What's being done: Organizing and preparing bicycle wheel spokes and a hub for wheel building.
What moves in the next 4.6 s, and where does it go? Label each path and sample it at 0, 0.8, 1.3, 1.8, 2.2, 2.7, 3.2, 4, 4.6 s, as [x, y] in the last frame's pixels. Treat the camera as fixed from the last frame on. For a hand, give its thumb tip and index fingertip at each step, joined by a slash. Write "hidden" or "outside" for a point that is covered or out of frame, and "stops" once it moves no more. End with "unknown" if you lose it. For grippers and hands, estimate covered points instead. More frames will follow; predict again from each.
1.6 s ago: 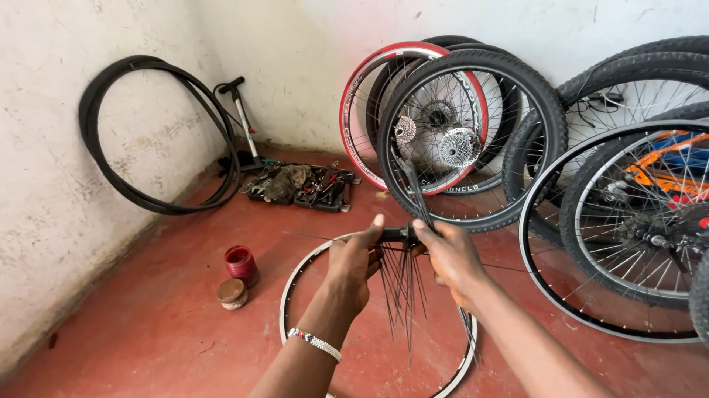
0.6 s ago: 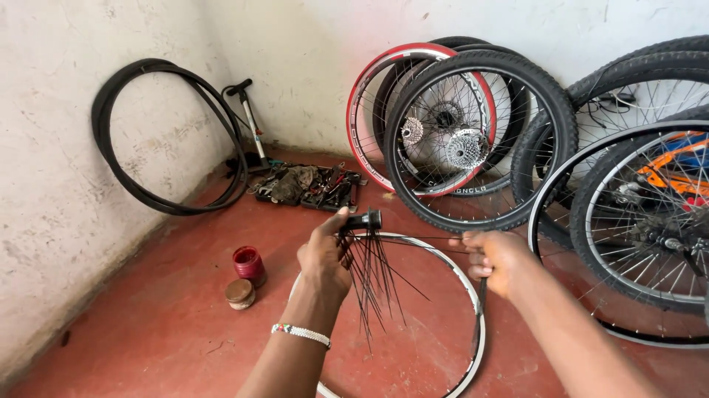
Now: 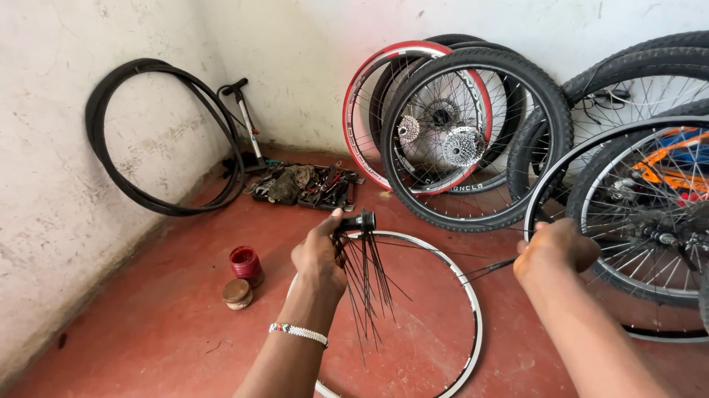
black wheel hub with dangling spokes: [353, 223] [376, 227] [391, 227] [405, 223] [420, 224] [460, 241] [450, 223] [438, 235] [417, 241]
bundle of black spokes: [504, 263] [462, 281] [440, 295] [435, 294] [434, 286] [450, 283] [437, 278] [434, 283] [442, 291]
left hand: [333, 213]/[337, 219] [358, 216]/[355, 230] [374, 217]/[360, 232] [375, 223]/[378, 231] [374, 226]/[383, 228] [327, 226]/[338, 221] [440, 247]/[434, 244] [441, 254]/[406, 219] [426, 256]/[406, 250]
right hand: [567, 236]/[567, 230] [498, 234]/[498, 242] [444, 218]/[447, 239] [424, 206]/[428, 233] [436, 200]/[446, 228] [477, 221]/[488, 243] [482, 207]/[472, 222] [468, 222]/[448, 231] [455, 231]/[437, 236]

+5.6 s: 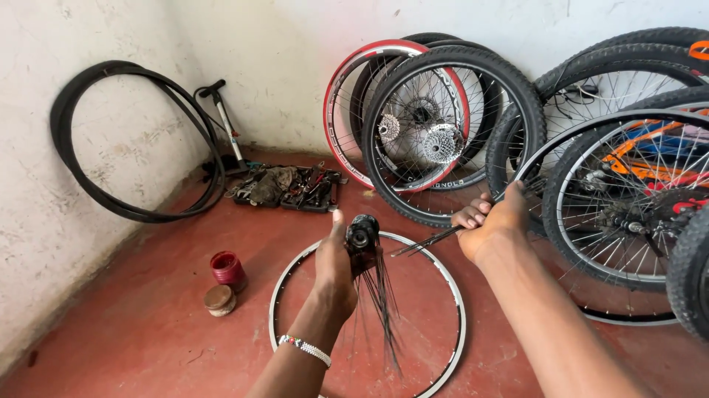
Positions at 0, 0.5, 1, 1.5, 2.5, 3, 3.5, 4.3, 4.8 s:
black wheel hub with dangling spokes: [362, 238] [379, 232] [361, 246] [376, 265] [368, 296] [369, 282] [373, 229] [375, 266] [366, 263]
bundle of black spokes: [448, 233] [396, 258] [395, 221] [401, 262] [384, 301] [385, 311] [376, 369] stops
left hand: [335, 211]/[361, 232] [330, 212]/[372, 223] [366, 229]/[360, 245] [380, 249]/[376, 266] [373, 276]/[370, 292] [372, 256]/[360, 280] [360, 204]/[365, 234] [373, 262]/[384, 257] [365, 262]/[356, 252]
right hand: [527, 183]/[492, 196] [447, 198]/[417, 213] [402, 226]/[384, 235] [404, 272]/[396, 279] [384, 312]/[386, 321] [391, 288]/[376, 302] [369, 242]/[370, 251] [404, 270]/[393, 261] [401, 263]/[399, 273]

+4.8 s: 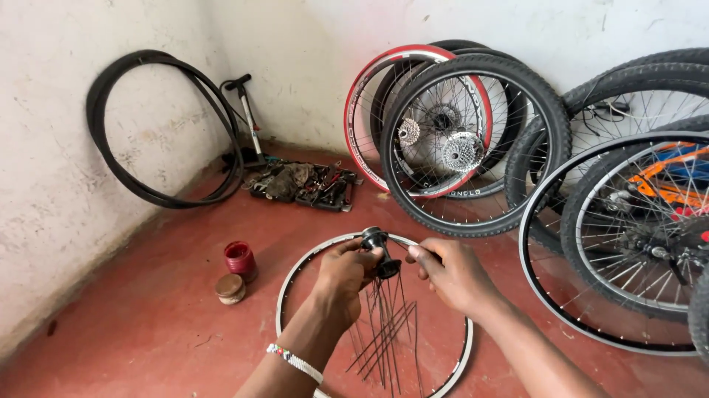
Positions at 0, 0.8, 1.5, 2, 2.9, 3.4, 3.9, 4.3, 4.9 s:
black wheel hub with dangling spokes: [380, 252] [383, 252] [409, 273] [417, 276] [367, 250] [360, 250] [365, 245] [361, 244] [348, 235]
small bunch of black spokes: hidden [427, 328] [451, 282] [463, 257] [432, 252] [411, 248] [426, 246] [420, 255] [430, 292]
left hand: [379, 251]/[371, 241] [376, 239]/[378, 237] [431, 290]/[420, 267] [433, 274]/[426, 257] [363, 222]/[366, 246] [355, 226]/[359, 239] [365, 234]/[357, 232] [365, 237]/[355, 231] [339, 219]/[346, 223]
right hand: [414, 254]/[411, 264] [398, 252]/[398, 251] [427, 241]/[432, 251] [495, 240]/[491, 244] [467, 231]/[461, 243] [382, 262]/[386, 253] [400, 260]/[403, 252] [395, 269]/[398, 264] [434, 308]/[429, 296]

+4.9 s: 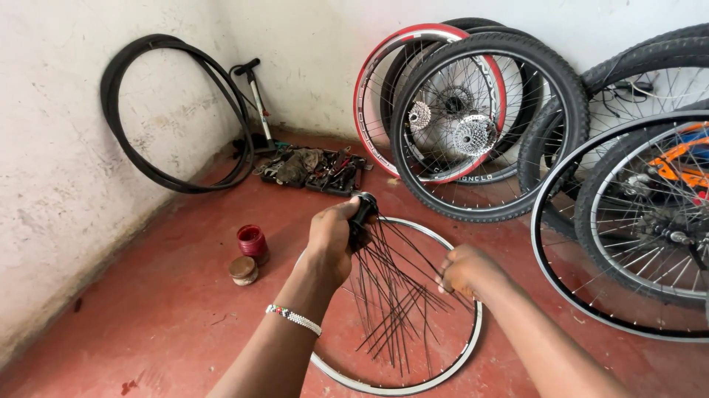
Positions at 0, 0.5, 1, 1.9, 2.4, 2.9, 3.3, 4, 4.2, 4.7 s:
black wheel hub with dangling spokes: [361, 217] [347, 209] [363, 224] [401, 243] [409, 251] [408, 247] [410, 257] [396, 247] [389, 241] [383, 234]
small bunch of black spokes: [443, 276] [445, 254] [425, 285] [437, 284] [457, 265] [439, 290] [474, 273] [461, 280] [449, 290] [438, 263]
left hand: [352, 200]/[359, 205] [340, 197]/[334, 195] [360, 215]/[348, 211] [409, 240]/[405, 234] [423, 246]/[420, 243] [422, 253]/[415, 241] [428, 257]/[423, 248] [416, 239]/[409, 243] [403, 227]/[399, 235] [380, 212]/[369, 229]
right hand: [446, 291]/[441, 280] [444, 269]/[444, 261] [387, 244]/[393, 255] [421, 222]/[421, 236] [464, 214]/[465, 224] [429, 227]/[429, 243] [510, 224]/[492, 230] [437, 238]/[438, 256] [415, 247]/[412, 250] [402, 233]/[409, 241]

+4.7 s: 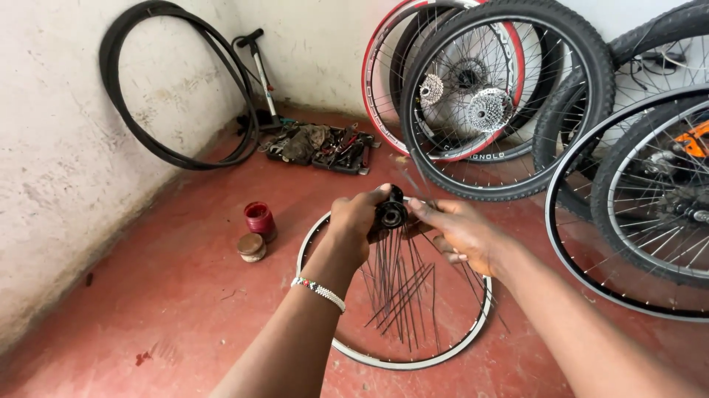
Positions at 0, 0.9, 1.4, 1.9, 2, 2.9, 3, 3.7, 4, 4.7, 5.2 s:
black wheel hub with dangling spokes: [390, 209] [389, 197] [376, 191] [377, 199] [379, 200] [407, 215] [408, 215] [418, 230] [421, 232] [427, 241] [420, 244]
small bunch of black spokes: [449, 238] [442, 213] [446, 217] [439, 235] [439, 235] [451, 241] [450, 242] [473, 246] [484, 261] [480, 262] [485, 246]
left hand: [388, 186]/[375, 204] [381, 187]/[374, 197] [380, 187]/[359, 183] [378, 194]/[365, 191] [380, 194]/[366, 192] [415, 210]/[413, 206] [415, 207]/[413, 208] [429, 218]/[424, 220] [431, 225]/[425, 226] [437, 235]/[433, 232] [434, 238]/[429, 235]
right hand: [411, 207]/[418, 215] [405, 229]/[411, 220] [416, 229]/[420, 228] [405, 229]/[413, 231] [403, 227]/[408, 231] [419, 212]/[422, 221] [422, 212]/[423, 221] [456, 199]/[455, 204] [493, 197]/[482, 210] [509, 213]/[498, 211] [517, 195]/[501, 203]

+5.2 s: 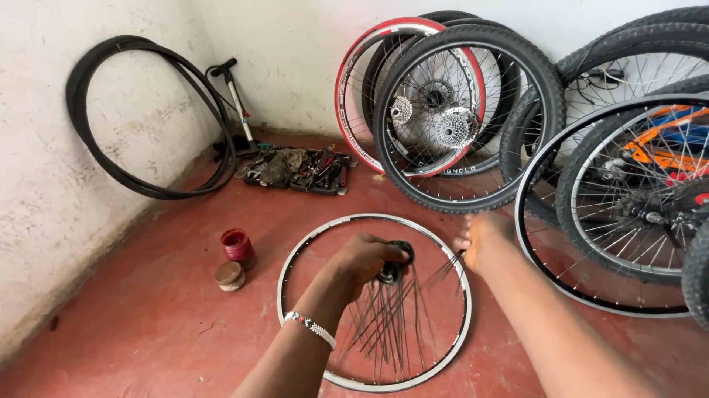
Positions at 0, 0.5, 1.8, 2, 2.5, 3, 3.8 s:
black wheel hub with dangling spokes: [394, 261] [332, 219] [395, 232] [401, 234] [410, 245] [407, 244] [366, 218]
small bunch of black spokes: [456, 259] [399, 250] [434, 237] [441, 231] [464, 247] [470, 243] [420, 253]
left hand: [406, 255]/[403, 252] [332, 205]/[318, 211] [385, 233]/[398, 215] [391, 235]/[407, 219] [409, 237]/[425, 231] [411, 215]/[416, 240] [350, 180]/[359, 213]
right hand: [482, 207]/[468, 216] [366, 240]/[375, 245] [410, 206]/[408, 218] [419, 208]/[421, 215] [503, 199]/[485, 206] [532, 210]/[524, 214] [384, 222]/[386, 224]

